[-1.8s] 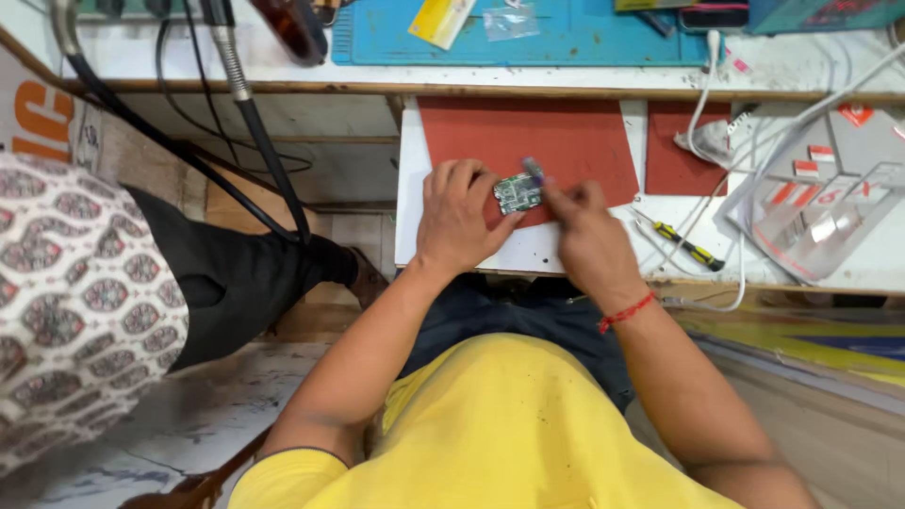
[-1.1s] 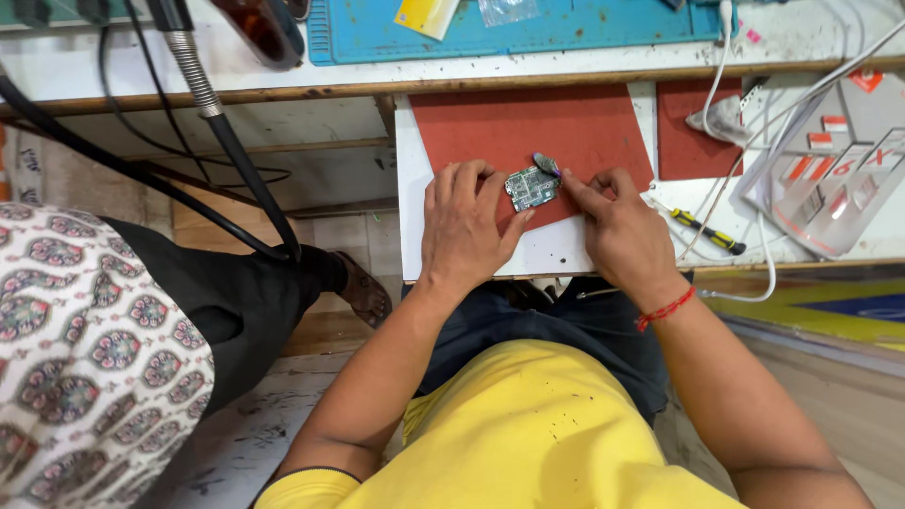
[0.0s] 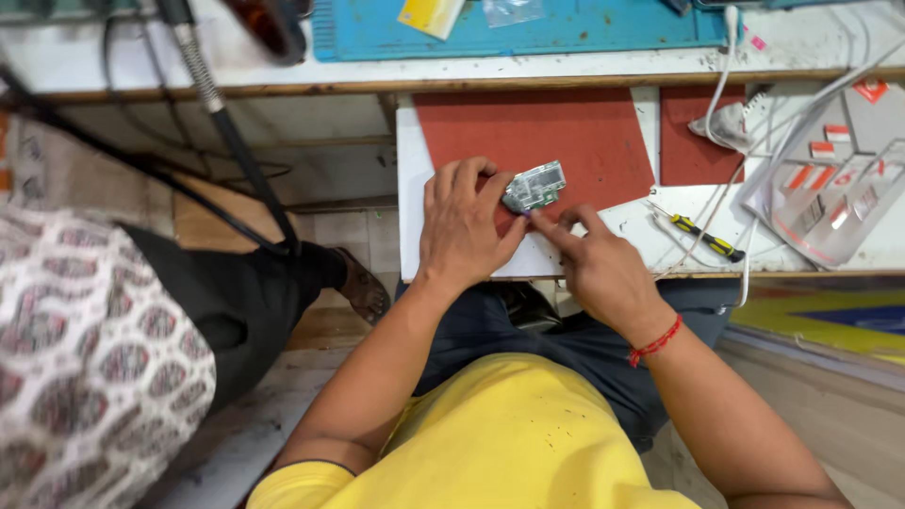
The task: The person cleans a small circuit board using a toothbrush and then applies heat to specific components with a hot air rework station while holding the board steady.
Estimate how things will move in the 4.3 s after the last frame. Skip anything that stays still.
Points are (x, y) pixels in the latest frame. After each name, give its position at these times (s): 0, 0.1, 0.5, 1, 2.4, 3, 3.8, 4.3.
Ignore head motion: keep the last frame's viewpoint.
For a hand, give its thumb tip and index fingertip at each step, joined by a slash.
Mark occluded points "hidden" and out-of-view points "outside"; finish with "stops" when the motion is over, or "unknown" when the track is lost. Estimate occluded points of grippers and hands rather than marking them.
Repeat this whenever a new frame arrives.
purple toothbrush: (534, 216) (561, 194) (553, 205) (552, 212) (525, 207) (572, 168) (548, 203) (535, 214)
left hand: (522, 218)/(511, 175) (519, 228)/(504, 186) (525, 214)/(506, 174) (530, 214)/(508, 174) (515, 203)/(499, 160) (521, 218)/(504, 176) (520, 217)/(504, 157) (527, 215)/(517, 157)
right hand: (576, 243)/(541, 205) (585, 247)/(552, 207) (593, 227)/(557, 193) (586, 241)/(554, 204) (564, 235)/(533, 197) (604, 214)/(568, 172) (574, 242)/(540, 195) (575, 235)/(542, 196)

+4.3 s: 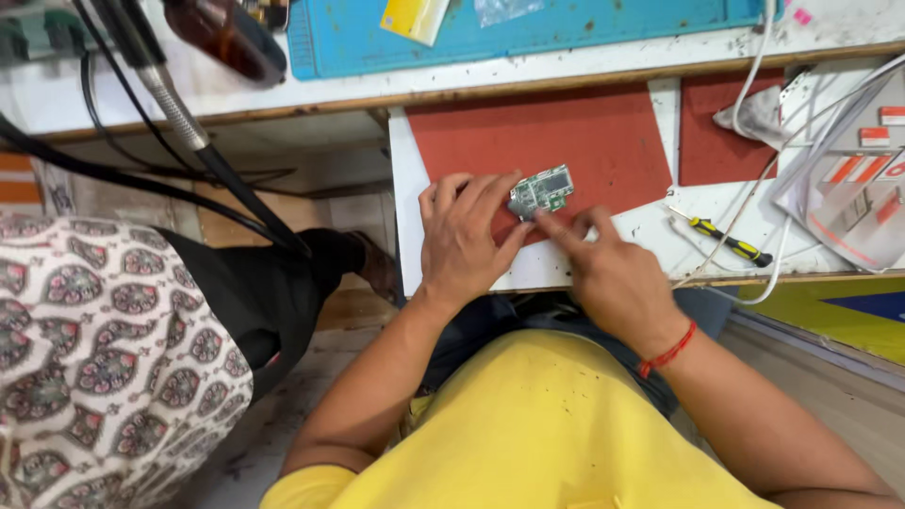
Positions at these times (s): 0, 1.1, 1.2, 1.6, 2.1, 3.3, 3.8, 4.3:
purple toothbrush: (540, 221) (566, 183) (540, 220) (564, 197) (553, 213) hidden (586, 201) (574, 223)
small green circuit board: (542, 191) (538, 197) (545, 193) (545, 198) (544, 194) (558, 196) (541, 215) (538, 217)
left hand: (531, 225)/(517, 166) (532, 229)/(517, 180) (531, 228)/(516, 178) (534, 231)/(521, 182) (532, 228)/(519, 177) (548, 224)/(527, 175) (536, 249)/(513, 197) (526, 243)/(504, 200)
right hand: (582, 243)/(548, 202) (600, 226)/(563, 186) (588, 242)/(548, 204) (602, 230)/(560, 190) (605, 231)/(560, 196) (456, 380)/(341, 413) (595, 226)/(559, 178) (601, 247)/(570, 211)

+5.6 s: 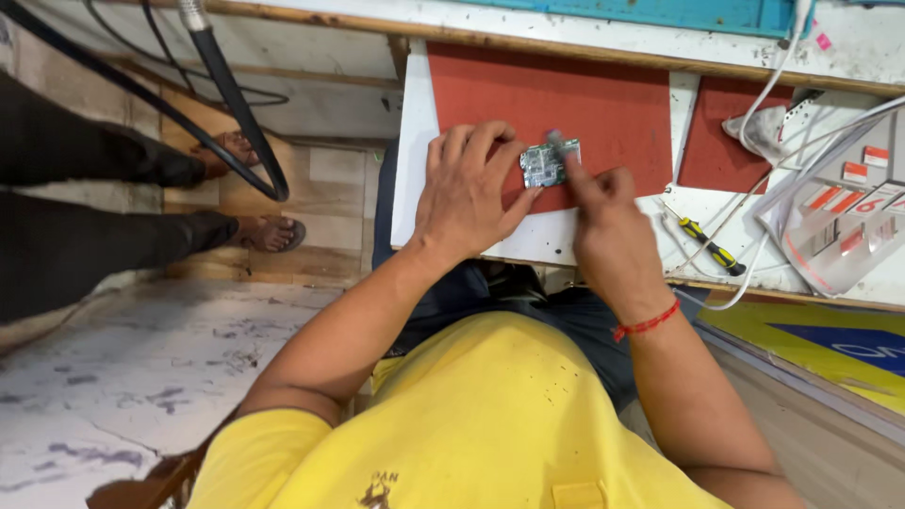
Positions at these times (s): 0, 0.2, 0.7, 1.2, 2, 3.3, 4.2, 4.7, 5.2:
purple toothbrush: (568, 158) (573, 174) (588, 155) (579, 160) hidden (569, 156) (582, 186) (565, 181) (579, 176)
small green circuit board: (549, 164) (549, 163) (550, 166) (548, 161) (556, 162) (553, 161) (558, 157) (564, 154) (566, 158)
right hand: (582, 220)/(565, 173) (596, 209)/(578, 165) (606, 209)/(580, 159) (593, 216)/(566, 171) (764, 193)/(762, 122) (599, 207)/(576, 156) (608, 233)/(586, 182) (604, 225)/(570, 182) (611, 213)/(583, 166)

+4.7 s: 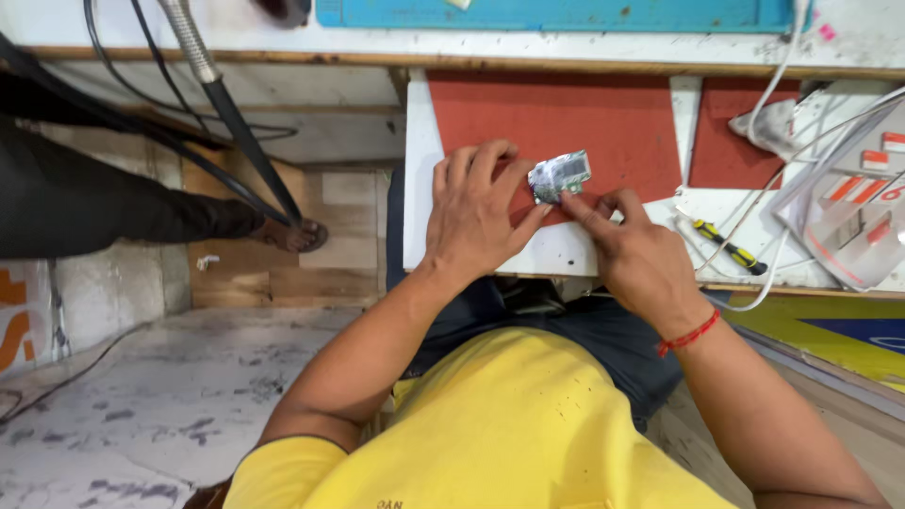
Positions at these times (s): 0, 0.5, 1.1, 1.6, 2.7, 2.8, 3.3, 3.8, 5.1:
purple toothbrush: (563, 199) (575, 195) (562, 205) (562, 191) (703, 125) (603, 175) (578, 189) (557, 197) (634, 188)
left hand: (543, 210)/(528, 165) (543, 215)/(525, 167) (546, 214)/(528, 169) (539, 216)/(522, 170) (540, 214)/(523, 169) (536, 216)/(522, 171) (539, 215)/(523, 170) (540, 212)/(523, 167) (479, 185)/(452, 152)
right hand: (605, 240)/(567, 200) (610, 229)/(579, 184) (598, 247)/(565, 202) (587, 241)/(569, 181) (702, 133)/(711, 75) (622, 222)/(600, 175) (604, 248)/(577, 197) (601, 232)/(568, 189) (638, 195)/(646, 154)

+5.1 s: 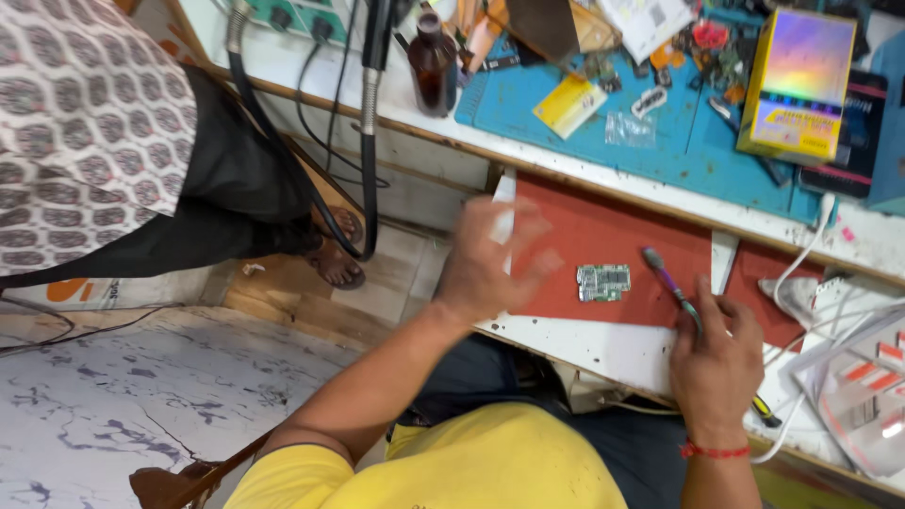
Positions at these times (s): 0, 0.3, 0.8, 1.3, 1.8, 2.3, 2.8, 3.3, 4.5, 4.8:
purple toothbrush: (684, 303) (713, 287) (715, 306) (724, 308) stops
black hot air gun with hose: (378, 28) outside outside (611, 311) (497, 296) (516, 263) (529, 276) stops
left hand: (558, 260)/(545, 229) (404, 49)/(371, 29) (420, 31)/(427, 25) (556, 359)/(552, 339) (530, 293)/(543, 254) (563, 263)/(567, 252) (567, 270)/(569, 254) (578, 286)/(577, 257) (570, 273)/(569, 253) (571, 276)/(568, 253)
right hand: (685, 311)/(700, 278) (689, 316)/(722, 286) (686, 324)/(722, 296) (610, 328)/(631, 297) (591, 316)/(628, 266) (616, 302)/(627, 258) (626, 296)/(638, 251) (635, 289)/(643, 257) stops

